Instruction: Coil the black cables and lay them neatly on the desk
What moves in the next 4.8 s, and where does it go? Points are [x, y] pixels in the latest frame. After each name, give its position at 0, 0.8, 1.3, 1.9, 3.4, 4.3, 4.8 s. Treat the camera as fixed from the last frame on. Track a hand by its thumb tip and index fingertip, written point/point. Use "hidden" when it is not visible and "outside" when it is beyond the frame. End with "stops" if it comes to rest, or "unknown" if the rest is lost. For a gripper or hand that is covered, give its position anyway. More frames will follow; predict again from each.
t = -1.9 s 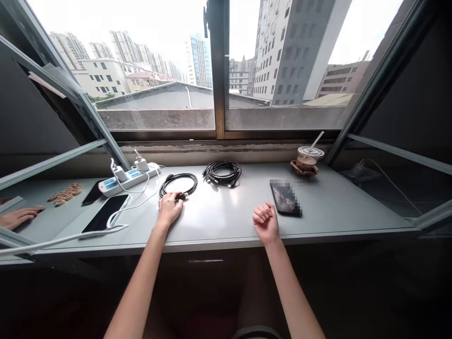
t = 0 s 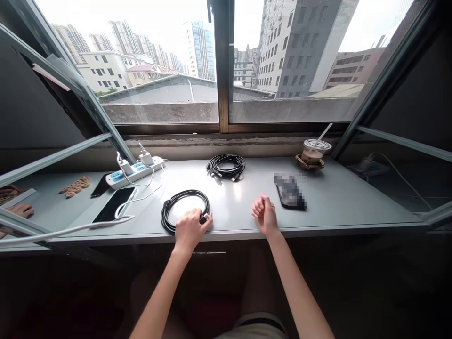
black HDMI cable: [186, 210] [234, 228] [210, 266] [211, 255] [205, 252] [214, 146] [205, 115]
left hand: [210, 214]/[202, 222] [239, 255]/[242, 254] [217, 256]/[225, 263] [213, 282]/[222, 261] unknown
right hand: [259, 194]/[263, 211] [248, 224]/[238, 221] [216, 288]/[225, 307] [207, 330]/[222, 305] [246, 248]/[225, 247] [235, 126]/[227, 137] [223, 112]/[215, 112]

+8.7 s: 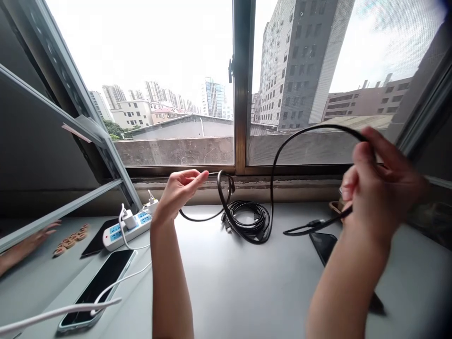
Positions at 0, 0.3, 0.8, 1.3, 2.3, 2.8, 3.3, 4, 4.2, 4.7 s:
black HDMI cable: [272, 188] [243, 193] [235, 183] [254, 179] [250, 184] [219, 193] [214, 186] [233, 193] [240, 194] [245, 170]
left hand: [210, 176]/[199, 190] [199, 158]/[185, 186] [193, 148]/[183, 170] [225, 174]/[201, 168] [211, 160]/[213, 160] [219, 157]/[235, 160] [216, 171]/[223, 163] [217, 187]/[229, 197] [230, 185]/[242, 190] [223, 163]/[219, 193]
right hand: [343, 146]/[349, 130] [243, 179]/[240, 176] [270, 162]/[256, 151] [310, 154]/[307, 129] [297, 157]/[304, 147] [225, 186]/[221, 175] [210, 206]/[205, 194] [243, 173]/[238, 159] [247, 175]/[239, 156] [277, 169]/[265, 156]

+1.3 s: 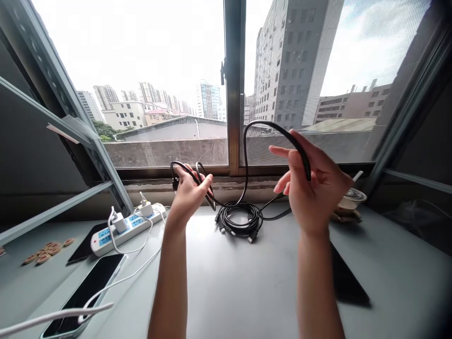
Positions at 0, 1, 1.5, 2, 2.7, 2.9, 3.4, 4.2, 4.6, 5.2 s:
black HDMI cable: [244, 179] [239, 183] [210, 193] [204, 186] [223, 193] [230, 194] [235, 170] [260, 183] [257, 166] [234, 187]
left hand: [216, 175]/[193, 169] [202, 161]/[204, 161] [209, 157]/[225, 161] [207, 171]/[214, 163] [208, 187]/[219, 197] [220, 185]/[232, 189] [214, 164]/[211, 193] [245, 184]/[245, 212] [230, 164]/[242, 181] [222, 178]/[231, 171]
right hand: [294, 153]/[292, 130] [280, 157]/[287, 147] [215, 185]/[211, 175] [200, 206]/[195, 194] [233, 172]/[228, 159] [237, 174]/[229, 156] [267, 168]/[255, 156] [277, 166]/[276, 145] [281, 159]/[282, 148] [239, 176]/[238, 169]

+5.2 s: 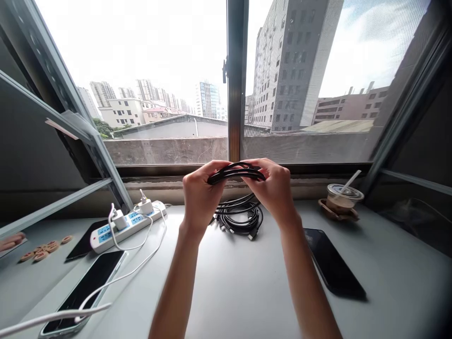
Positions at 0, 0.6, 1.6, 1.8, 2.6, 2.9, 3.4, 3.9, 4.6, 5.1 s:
black HDMI cable: [237, 184] [243, 192] [241, 185] [255, 189] [245, 199] [243, 210] [241, 213] [240, 208] [240, 209] [239, 213]
left hand: [225, 175]/[234, 168] [234, 169]/[222, 163] [216, 150]/[214, 175] [232, 158]/[230, 176] [231, 197]/[230, 190] [231, 207]/[226, 202] [230, 207]/[226, 204] [225, 211]/[224, 203] [224, 212]/[224, 199] [225, 212]/[223, 204]
right hand: [241, 173]/[240, 166] [255, 165]/[267, 184] [260, 163]/[252, 151] [273, 162]/[267, 149] [254, 191]/[252, 183] [249, 199]/[249, 197] [246, 201]/[245, 199] [245, 195]/[245, 193] [246, 196]/[246, 193] [247, 200]/[246, 198]

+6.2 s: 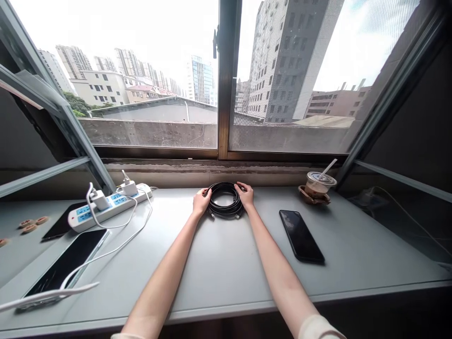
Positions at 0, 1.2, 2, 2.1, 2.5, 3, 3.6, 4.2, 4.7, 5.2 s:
left hand: [211, 190]/[210, 190] [211, 190]/[211, 189] [211, 190]/[211, 189] [211, 190]/[211, 189] [211, 190]/[210, 190] [212, 189]/[210, 190] [210, 190]/[211, 190] [209, 190]/[208, 190] [205, 190]/[208, 188] [230, 201]/[229, 204]
right hand: [237, 184]/[238, 182] [310, 245]/[305, 223] [312, 235]/[305, 220] [312, 232]/[304, 221] [301, 249]/[303, 226] [303, 246]/[313, 220] [303, 232]/[298, 223] [247, 198]/[248, 194] stops

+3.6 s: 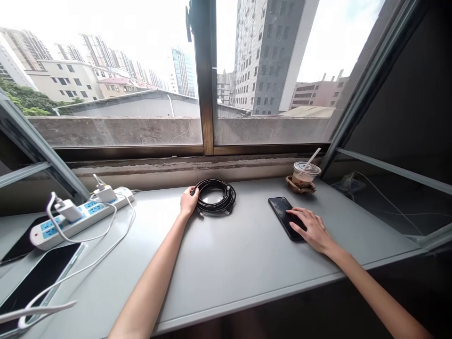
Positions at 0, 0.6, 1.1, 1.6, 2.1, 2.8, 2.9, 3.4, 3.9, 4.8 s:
black HDMI cable: [215, 194] [215, 194] [215, 194] [215, 195] [206, 204] [153, 215] [153, 215] [134, 204] [184, 168] [171, 159]
bundle of coiled black cables: [215, 199] [215, 199] [215, 199] [215, 200] [206, 209] [156, 219] [155, 219] stops
left hand: [198, 188]/[199, 188] [197, 188]/[196, 189] [193, 189]/[196, 187] [218, 199]/[218, 202] [224, 219]/[213, 215] [179, 210]/[174, 215] [177, 209]/[175, 215] [144, 200]/[151, 199] [168, 144]/[179, 152] [183, 140]/[183, 132]
right hand: [291, 222]/[287, 214] [236, 194]/[237, 190] [237, 192]/[239, 189] [237, 194]/[239, 192] [237, 194]/[239, 193] [237, 195]/[239, 193] [237, 194]/[239, 193] [237, 194]/[239, 193] [236, 194]/[238, 194] [178, 161]/[173, 161]

